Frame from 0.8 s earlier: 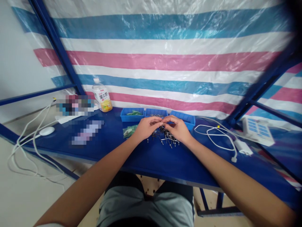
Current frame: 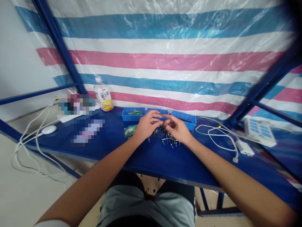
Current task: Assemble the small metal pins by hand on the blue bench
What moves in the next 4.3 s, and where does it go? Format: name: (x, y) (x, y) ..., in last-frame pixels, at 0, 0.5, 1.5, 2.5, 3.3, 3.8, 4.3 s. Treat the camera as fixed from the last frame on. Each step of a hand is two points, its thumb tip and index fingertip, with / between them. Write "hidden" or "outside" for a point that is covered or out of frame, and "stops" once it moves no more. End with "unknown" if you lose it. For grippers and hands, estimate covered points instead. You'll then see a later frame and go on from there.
left hand: (162, 123)/(159, 114) (164, 124)/(165, 119) (161, 122)/(160, 115) (165, 124)/(165, 121) (162, 125)/(165, 125) (162, 125)/(165, 119) (162, 126)/(165, 120)
right hand: (164, 125)/(162, 117) (165, 123)/(164, 122) (163, 126)/(163, 125) (164, 124)/(162, 126) (164, 132)/(165, 127) (168, 131)/(164, 130) (167, 123)/(165, 121)

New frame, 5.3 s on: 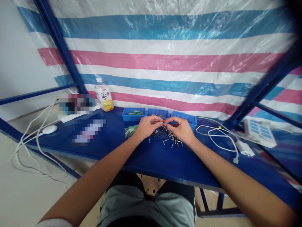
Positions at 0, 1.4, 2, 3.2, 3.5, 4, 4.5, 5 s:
left hand: (163, 124)/(163, 121) (164, 124)/(164, 121) (163, 127)/(160, 122) (165, 124)/(165, 122) (164, 124)/(164, 119) (162, 121)/(163, 120) (163, 126)/(166, 126) (167, 129)/(169, 127)
right hand: (164, 124)/(165, 124) (165, 125)/(164, 123) (164, 125)/(163, 124) (164, 124)/(163, 125) (169, 118)/(167, 121) (166, 129)/(171, 128) (170, 130)/(167, 129) (174, 123)/(170, 122)

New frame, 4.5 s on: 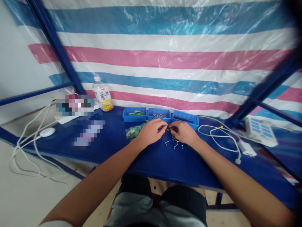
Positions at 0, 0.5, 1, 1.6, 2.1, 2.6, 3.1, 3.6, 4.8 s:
small metal pin: hidden hidden hidden (169, 118) (167, 122) stops
left hand: (165, 127)/(168, 127) (169, 130)/(171, 128) (169, 130)/(170, 128) (167, 126)/(169, 116) (165, 126)/(169, 117) (165, 125)/(169, 121) (165, 124)/(168, 120) (166, 123)/(168, 111) (165, 123)/(169, 122)
right hand: (171, 130)/(168, 129) (175, 124)/(172, 123) (176, 122)/(172, 120) (171, 119)/(168, 114) (169, 124)/(168, 117) (168, 126)/(167, 125) (170, 122)/(169, 121) (168, 125)/(168, 119) (168, 124)/(170, 120)

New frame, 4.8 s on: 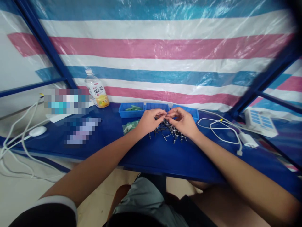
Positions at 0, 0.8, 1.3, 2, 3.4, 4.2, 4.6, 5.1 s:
small metal pin: (166, 117) (164, 116) (167, 114) (166, 109) hidden hidden hidden hidden
left hand: (164, 117)/(168, 116) (163, 117)/(165, 110) (166, 117)/(166, 114) (158, 108)/(158, 107) (156, 108)/(158, 107) (164, 116)/(164, 112) (163, 114)/(163, 108) (163, 115)/(166, 112)
right hand: (167, 118)/(169, 114) (166, 120)/(164, 120) (166, 119)/(165, 123) (168, 113)/(165, 116) (164, 129)/(159, 129) (169, 116)/(167, 112) (167, 118)/(164, 111) (166, 119)/(165, 118)

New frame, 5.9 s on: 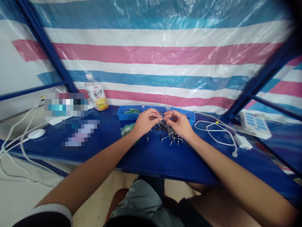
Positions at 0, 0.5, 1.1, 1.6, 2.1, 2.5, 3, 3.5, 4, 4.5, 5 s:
left hand: (162, 119)/(159, 116) (162, 119)/(161, 110) (161, 118)/(164, 114) (161, 120)/(157, 117) (162, 120)/(160, 113) (162, 119)/(162, 114) (162, 120)/(164, 116) (160, 122)/(160, 122) (158, 122)/(160, 122) (160, 123)/(161, 113) (152, 109)/(150, 102)
right hand: (164, 119)/(164, 116) (162, 124)/(162, 113) (164, 120)/(162, 118) (164, 119)/(163, 114) (164, 120)/(162, 115) (165, 122)/(163, 117) (164, 121)/(163, 120) (165, 121)/(164, 116) (164, 122)/(162, 122) (162, 124)/(162, 125) (161, 120)/(163, 123)

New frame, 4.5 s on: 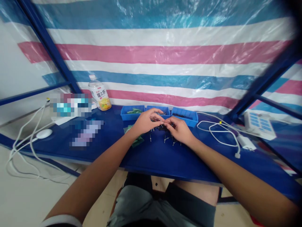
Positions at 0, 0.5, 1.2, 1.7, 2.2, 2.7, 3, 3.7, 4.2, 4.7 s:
left hand: (163, 124)/(164, 114) (155, 110)/(153, 103) (159, 116)/(159, 108) (161, 121)/(168, 117) (164, 121)/(165, 118) (161, 124)/(163, 122) (162, 122)/(164, 120) (163, 120)/(167, 116) (164, 122)/(167, 119) (163, 125)/(163, 123)
right hand: (165, 124)/(165, 125) (164, 120)/(166, 123) (165, 129)/(159, 128) (167, 123)/(166, 122) (168, 121)/(165, 120) (165, 124)/(165, 123) (168, 124)/(167, 123) (169, 120)/(167, 119) (168, 123)/(164, 122) (166, 123)/(165, 121)

